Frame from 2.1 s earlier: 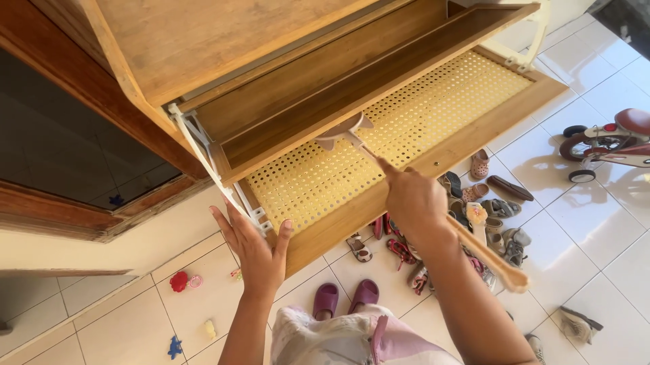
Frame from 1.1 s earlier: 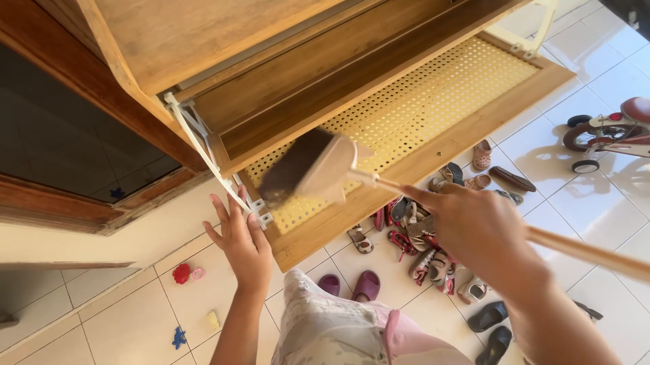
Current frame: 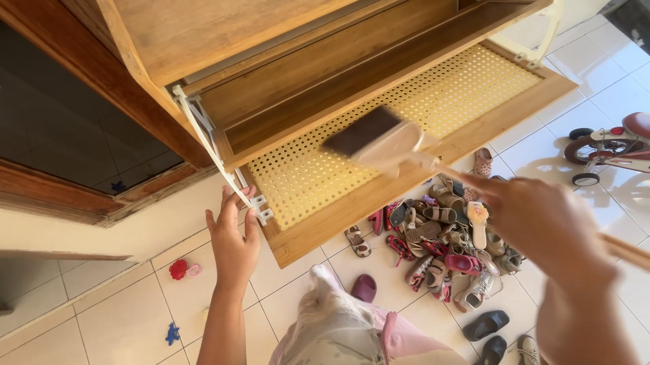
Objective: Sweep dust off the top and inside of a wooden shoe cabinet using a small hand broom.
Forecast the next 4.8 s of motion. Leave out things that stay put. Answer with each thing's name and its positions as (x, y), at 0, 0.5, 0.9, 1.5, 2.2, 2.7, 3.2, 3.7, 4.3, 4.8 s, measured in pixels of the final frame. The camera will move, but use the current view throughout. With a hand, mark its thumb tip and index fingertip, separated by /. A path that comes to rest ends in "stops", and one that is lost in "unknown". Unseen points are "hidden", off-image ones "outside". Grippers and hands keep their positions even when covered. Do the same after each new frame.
long-handled hand broom: (459, 176) (408, 184) (347, 198) (351, 196) (358, 160) (410, 136) (332, 170) (363, 152) (390, 140) (374, 143)
left hand: (252, 212)/(249, 192) (252, 209)/(239, 185) (268, 209)/(224, 185) (276, 207)/(223, 184) (276, 207)/(226, 184) (273, 208)/(225, 183) stops
right hand: (492, 202)/(465, 171) (444, 202)/(418, 175) (379, 221)/(353, 186) (379, 211)/(361, 184) (374, 183)/(363, 159) (418, 159)/(410, 141) (349, 192)/(331, 162) (374, 170)/(363, 146) (403, 161)/(392, 141) (387, 158)/(368, 138)

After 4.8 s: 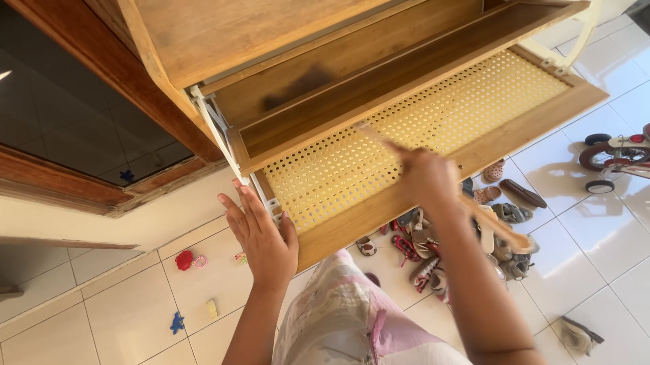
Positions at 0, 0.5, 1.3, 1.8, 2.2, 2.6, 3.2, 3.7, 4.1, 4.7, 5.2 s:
long-handled hand broom: (394, 147) (355, 169) (408, 143) (511, 86) (485, 118) (622, 158) (548, 97) (497, 54) (425, 82) (422, 94) (440, 71)
left hand: (285, 214)/(242, 187) (287, 212)/(242, 186) (342, 214)/(318, 175) (381, 222)/(359, 176) (383, 221)/(358, 174) (369, 211)/(343, 171) (367, 218)/(342, 176) (370, 220)/(346, 178) stops
right hand: (407, 164)/(388, 142) (377, 182)/(355, 161) (434, 160)/(410, 140) (516, 110)/(505, 86) (505, 135)/(488, 117) (648, 212)/(641, 183) unknown

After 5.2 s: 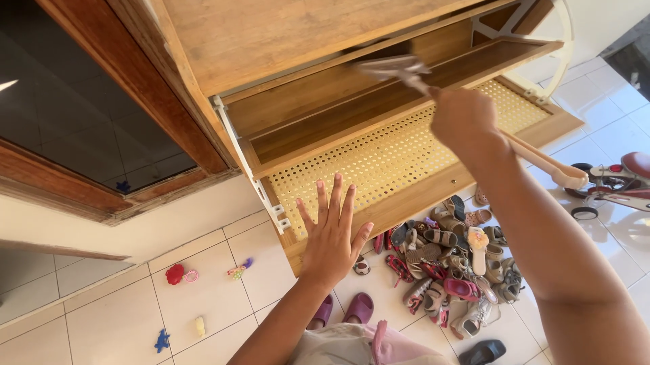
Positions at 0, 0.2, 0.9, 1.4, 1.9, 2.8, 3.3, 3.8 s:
long-handled hand broom: (432, 92) (368, 117) (355, 107) (321, 126) (386, 119) (432, 110) (596, 187) (534, 238)
flip-down wood and rattan cabinet door: (408, 158) (408, 159) (405, 158) (402, 158) (407, 158) (411, 154) (409, 145) (431, 141)
left hand: (371, 225)/(348, 185) (370, 226)/(348, 185) (369, 226)/(348, 185) (376, 234)/(351, 187) (375, 245)/(354, 188) (367, 247)/(366, 198) (358, 233)/(363, 207) (364, 220)/(369, 197)
right hand: (444, 110)/(436, 91) (395, 128)/(374, 101) (362, 124)/(368, 121) (342, 144)/(332, 126) (410, 136)/(391, 110) (454, 130)/(433, 101) (595, 226)/(606, 211) (538, 272)/(544, 263)

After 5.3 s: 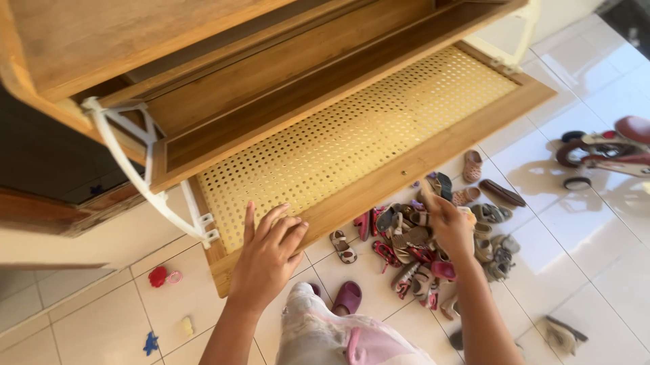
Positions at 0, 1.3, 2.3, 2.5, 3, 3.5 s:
long-handled hand broom: (429, 193) (639, 188) (564, 108) (569, 119) (380, 54) (313, 60)
flip-down wood and rattan cabinet door: (361, 144) (329, 136) (295, 89) (297, 101) (307, 124) (330, 146)
left hand: (301, 254)/(303, 226) (282, 226)/(296, 203) (232, 113)/(226, 93) (239, 132)/(240, 113) (285, 191)/(276, 167) (301, 247)/(308, 223)
right hand: (434, 208)/(436, 198) (618, 241)/(643, 231) (609, 141)/(599, 125) (616, 146)/(599, 136) (395, 71)/(396, 54) (326, 66)/(333, 52)

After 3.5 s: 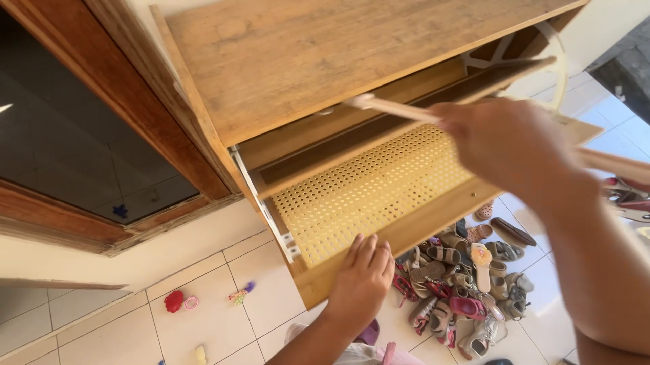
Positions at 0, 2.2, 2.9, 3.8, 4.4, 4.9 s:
long-handled hand broom: (427, 116) hidden (469, 181) (464, 142) (418, 142) (382, 141)
flip-down wood and rattan cabinet door: (411, 182) (431, 177) (426, 185) stops
left hand: (382, 272)/(387, 250) (364, 259)/(350, 231) (347, 246)/(326, 220) (347, 245)/(320, 212) stops

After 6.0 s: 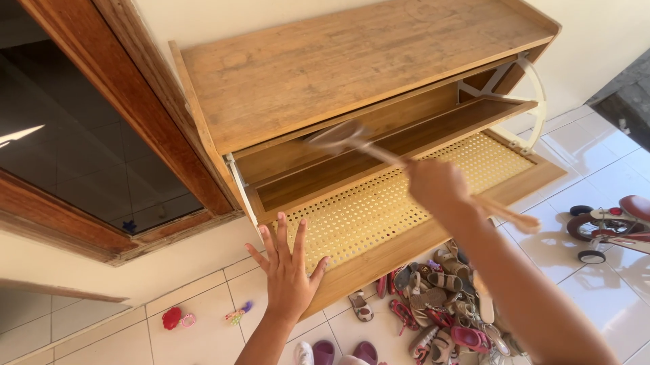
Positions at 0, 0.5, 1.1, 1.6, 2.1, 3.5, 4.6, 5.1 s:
long-handled hand broom: (402, 163) (425, 160) (433, 164) (386, 181) (388, 185) (529, 183) (503, 50) (523, 49)
left hand: (330, 258)/(301, 221) (330, 257)/(302, 221) (331, 257)/(299, 221) (330, 256)/(288, 220) stops
right hand: (412, 174)/(413, 160) (436, 163)/(432, 154) (446, 170)/(444, 162) (401, 193)/(396, 174) (402, 198)/(397, 182) (544, 250)/(547, 232) (533, 58)/(528, 59) (540, 58)/(533, 50)

